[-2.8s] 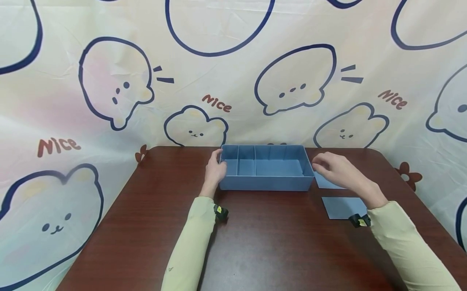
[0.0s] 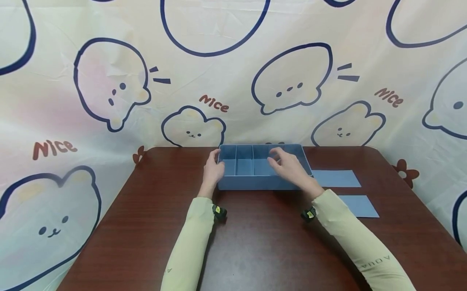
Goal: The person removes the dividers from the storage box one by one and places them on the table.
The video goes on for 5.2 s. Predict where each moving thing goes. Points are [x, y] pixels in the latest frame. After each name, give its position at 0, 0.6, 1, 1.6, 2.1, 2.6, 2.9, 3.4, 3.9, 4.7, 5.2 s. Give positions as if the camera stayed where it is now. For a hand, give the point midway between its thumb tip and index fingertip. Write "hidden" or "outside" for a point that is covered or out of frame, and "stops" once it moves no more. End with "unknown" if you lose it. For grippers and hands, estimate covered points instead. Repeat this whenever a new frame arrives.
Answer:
right hand: [264, 156] [258, 156] [254, 156] [250, 156] [247, 155] [246, 155] [246, 156] [246, 158] [247, 158] [247, 154] [248, 150]

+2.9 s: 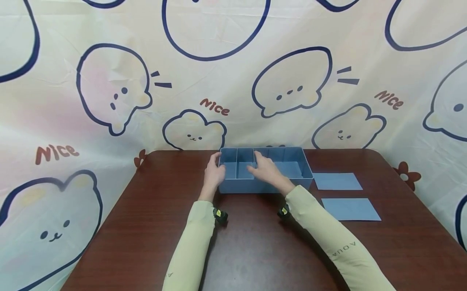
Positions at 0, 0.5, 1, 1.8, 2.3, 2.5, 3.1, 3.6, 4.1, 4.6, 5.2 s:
blue plastic divider: [254, 162] [254, 162] [254, 162] [255, 161] [255, 159] [255, 156] [257, 154] [259, 152] [264, 154] [275, 159] [284, 184]
right hand: [246, 159] [247, 161] [247, 160] [248, 157] [249, 153] [249, 151] [251, 149] [256, 140] [263, 144] [273, 150] [280, 175]

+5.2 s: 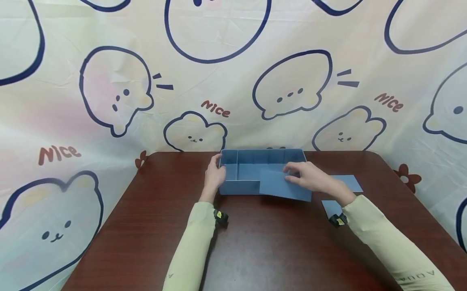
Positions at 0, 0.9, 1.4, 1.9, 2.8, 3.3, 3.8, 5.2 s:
blue plastic divider: [285, 185] [294, 205] [295, 214] [297, 217] [298, 223] [293, 225] stops
right hand: [280, 176] [287, 197] [288, 206] [290, 210] [291, 210] [284, 200] [274, 178] [248, 161]

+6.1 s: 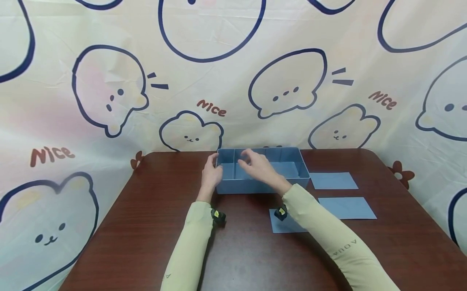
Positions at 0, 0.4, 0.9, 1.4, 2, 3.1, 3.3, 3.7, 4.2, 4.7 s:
right hand: [235, 159] [232, 158] [228, 158] [228, 158] [227, 161] [228, 169] [229, 169] [229, 167] [228, 161] [229, 154]

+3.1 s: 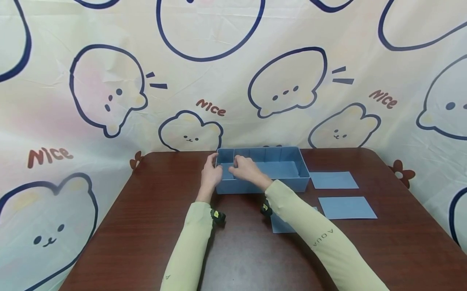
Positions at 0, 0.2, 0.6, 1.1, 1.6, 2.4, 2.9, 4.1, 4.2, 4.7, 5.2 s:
blue plastic divider: [234, 163] [234, 163] [234, 162] [234, 160] [235, 156] [240, 151] [239, 158] [253, 180] [253, 181] [252, 191] [248, 201]
right hand: [228, 169] [229, 169] [228, 167] [227, 161] [229, 154] [239, 149] [243, 154] [254, 175] [254, 176] [252, 185] [248, 193]

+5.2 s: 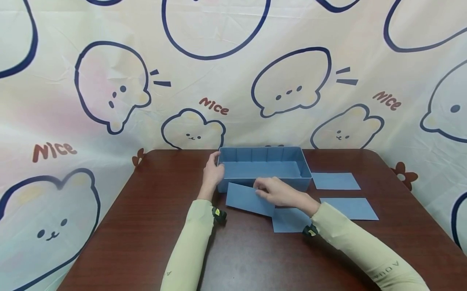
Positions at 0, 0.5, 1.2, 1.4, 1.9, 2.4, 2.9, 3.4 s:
blue plastic divider: [250, 200] [245, 207] [245, 216] [245, 218] [246, 220] stops
right hand: [250, 192] [244, 199] [242, 209] [242, 211] [242, 214] [243, 214] [244, 212] [249, 205]

